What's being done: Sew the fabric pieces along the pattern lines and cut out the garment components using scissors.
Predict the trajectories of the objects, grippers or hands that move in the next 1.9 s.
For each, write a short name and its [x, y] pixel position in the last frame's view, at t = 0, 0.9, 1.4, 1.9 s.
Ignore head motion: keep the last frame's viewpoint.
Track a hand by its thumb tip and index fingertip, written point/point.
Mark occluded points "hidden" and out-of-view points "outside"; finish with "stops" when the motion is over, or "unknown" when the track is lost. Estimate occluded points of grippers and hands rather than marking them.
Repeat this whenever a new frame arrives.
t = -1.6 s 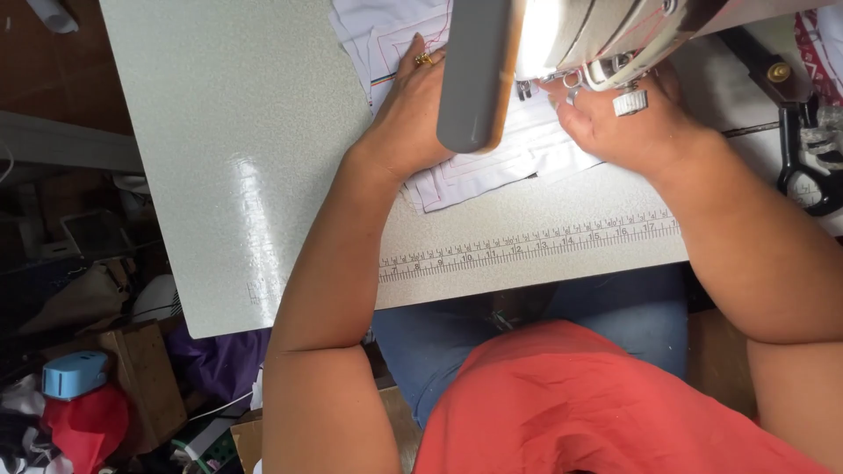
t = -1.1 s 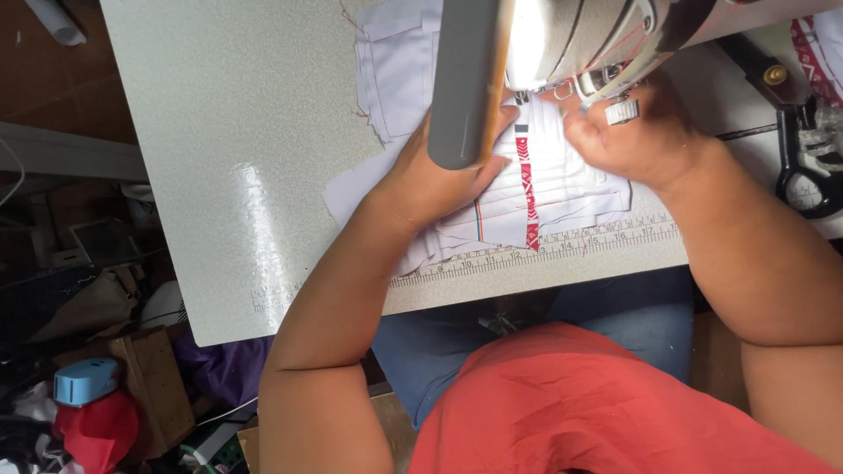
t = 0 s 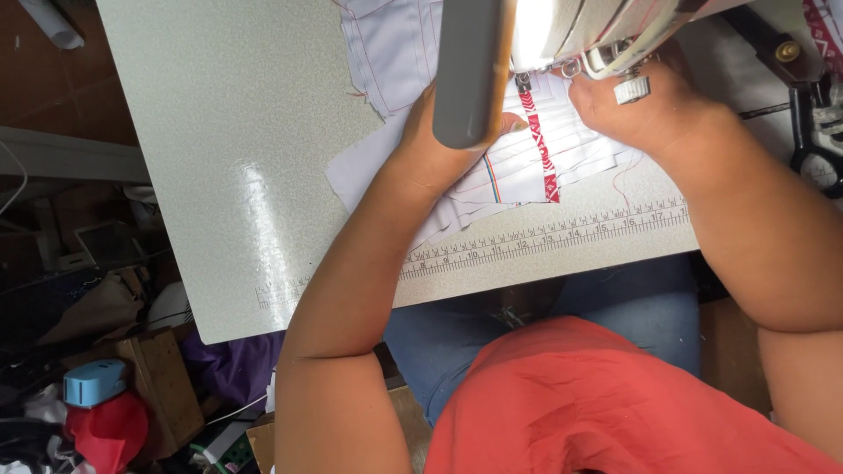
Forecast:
white stitched fabric panel with red trim: [507, 138] [515, 141] [535, 138] [520, 124]
left hand: [523, 125]/[491, 78] [517, 156]/[447, 92] [513, 152]/[519, 118] [509, 148]/[497, 87]
right hand: [587, 75]/[599, 79] [617, 86]/[575, 81] [574, 113]/[550, 113] [579, 108]/[550, 101]

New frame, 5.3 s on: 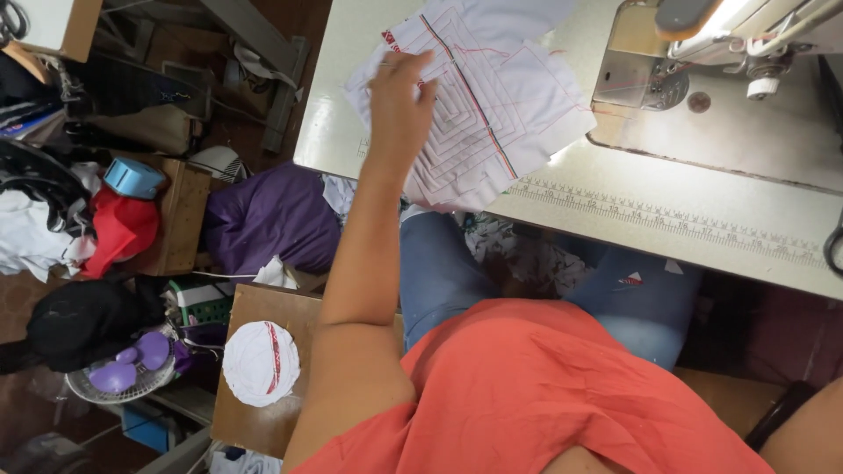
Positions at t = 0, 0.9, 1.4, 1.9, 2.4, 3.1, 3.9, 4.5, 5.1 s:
white stitched fabric panel with red trim: [461, 105] [465, 117] [463, 118] [455, 101] [407, 94] [233, 74] [427, 108] [425, 95] [425, 95]
large black tailor's scissors: [835, 171] [719, 229] [561, 174] [675, 251] [524, 227] [612, 226] [824, 194] [813, 158] [807, 162]
left hand: [425, 80]/[420, 51] [514, 101]/[501, 107] [504, 101]/[502, 104] [533, 144]/[526, 141] [395, 91]/[402, 83] outside [429, 90]/[447, 72] [633, 101]/[628, 105] [622, 64]/[616, 70]

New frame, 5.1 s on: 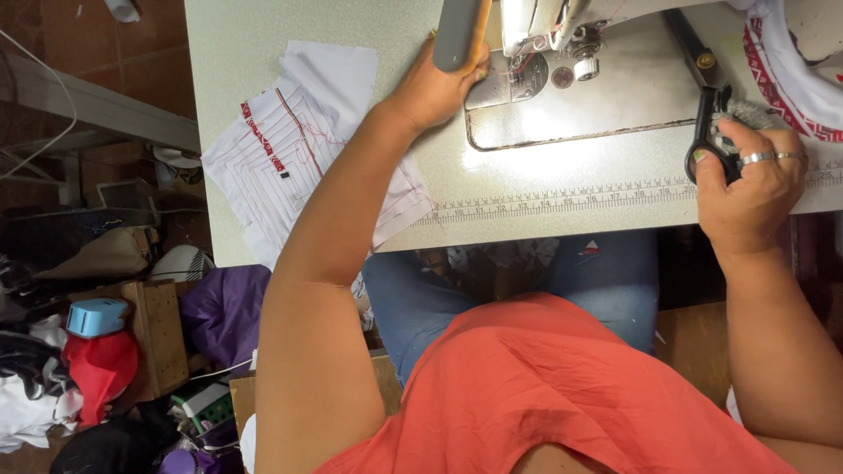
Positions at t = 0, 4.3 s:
white stitched fabric panel with red trim: [306, 155] [371, 171]
left hand: [475, 68]/[470, 78] [291, 234]/[265, 235]
right hand: [711, 152]/[723, 124] [664, 175]/[665, 156]

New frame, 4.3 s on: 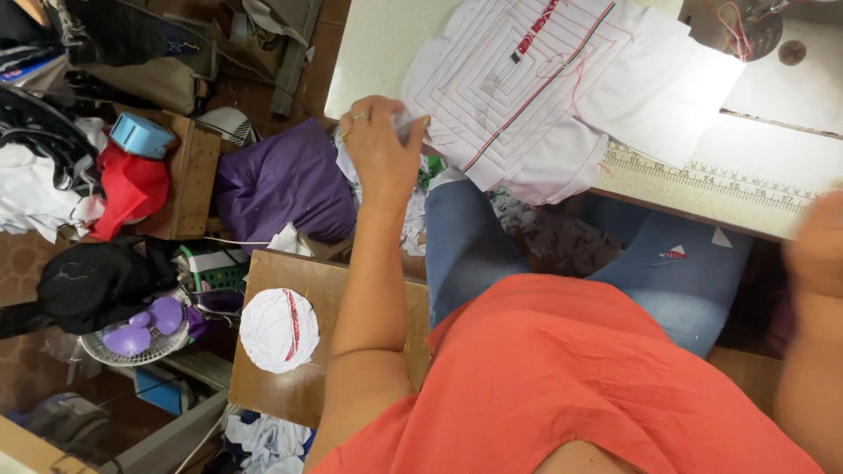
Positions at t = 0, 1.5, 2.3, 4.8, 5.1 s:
white stitched fabric panel with red trim: [540, 86] [533, 101] [536, 105] [554, 104] [552, 104]
large black tailor's scissors: hidden hidden [670, 231] [820, 250] [693, 264]
left hand: [424, 120]/[400, 110] [577, 115]/[538, 56] [598, 135]/[616, 82] [592, 136]/[537, 62] [593, 139]/[537, 65]

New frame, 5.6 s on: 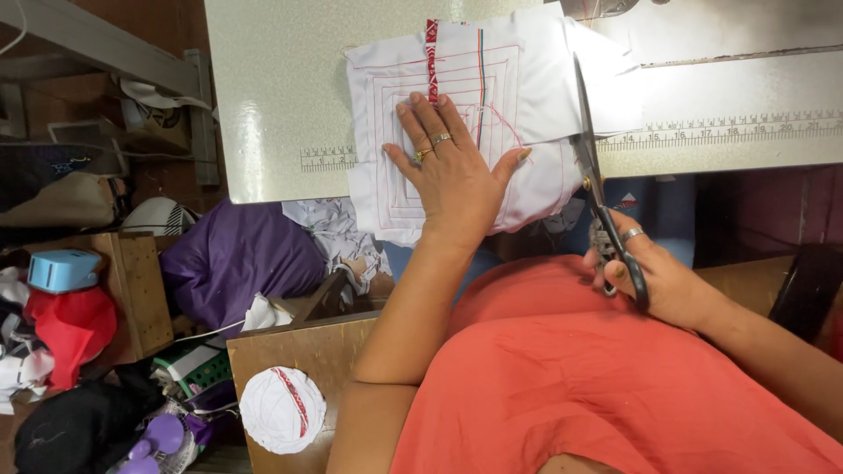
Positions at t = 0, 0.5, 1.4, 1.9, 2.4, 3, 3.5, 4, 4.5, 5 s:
white stitched fabric panel with red trim: [468, 125] [466, 127] [473, 115] [517, 130] [541, 89] [537, 82] [535, 93] [538, 81] [541, 79] [534, 64]
large black tailor's scissors: [594, 191] [597, 194] [768, 85] outside stops
left hand: [525, 149]/[437, 98] [524, 151]/[438, 101] [523, 124]/[476, 63] [579, 160]/[583, 87] [611, 88]/[593, 12] [612, 73]/outside [614, 104]/[590, 15] [623, 75]/outside [610, 84]/outside [600, 68]/outside
right hand: [609, 262]/[594, 212] [628, 231]/[592, 213] unknown

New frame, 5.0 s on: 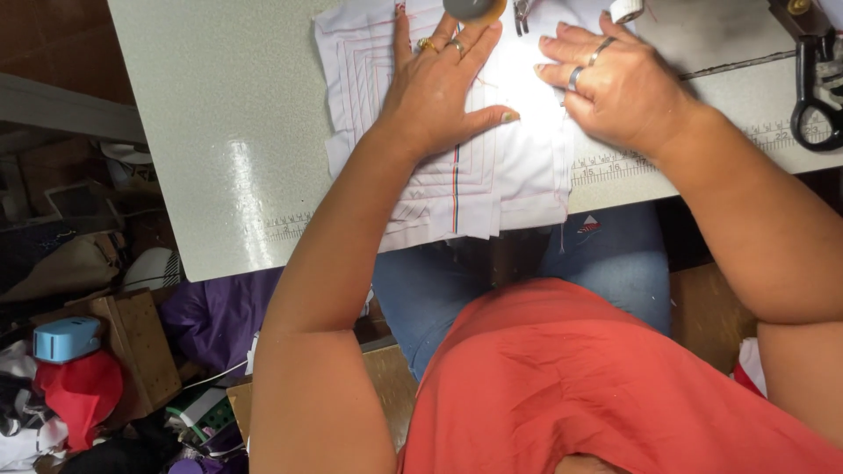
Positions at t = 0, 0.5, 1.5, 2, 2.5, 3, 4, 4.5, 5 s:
white stitched fabric panel with red trim: [454, 116] [444, 75] [436, 51] [427, 22] [409, 49] [468, 123] [474, 120] [584, 113] [608, 113]
left hand: [516, 116]/[497, 21] [510, 62]/[461, 47] [517, 105]/[504, 24] unknown
right hand: [574, 86]/[540, 72] [581, 40]/[537, 17] [547, 86]/[539, 100] [568, 47]/[540, 55] [584, 40]/[552, 14] [523, 86]/[528, 61] [543, 68]/[544, 50] [631, 56]/[600, 47] [550, 127]/[542, 81]

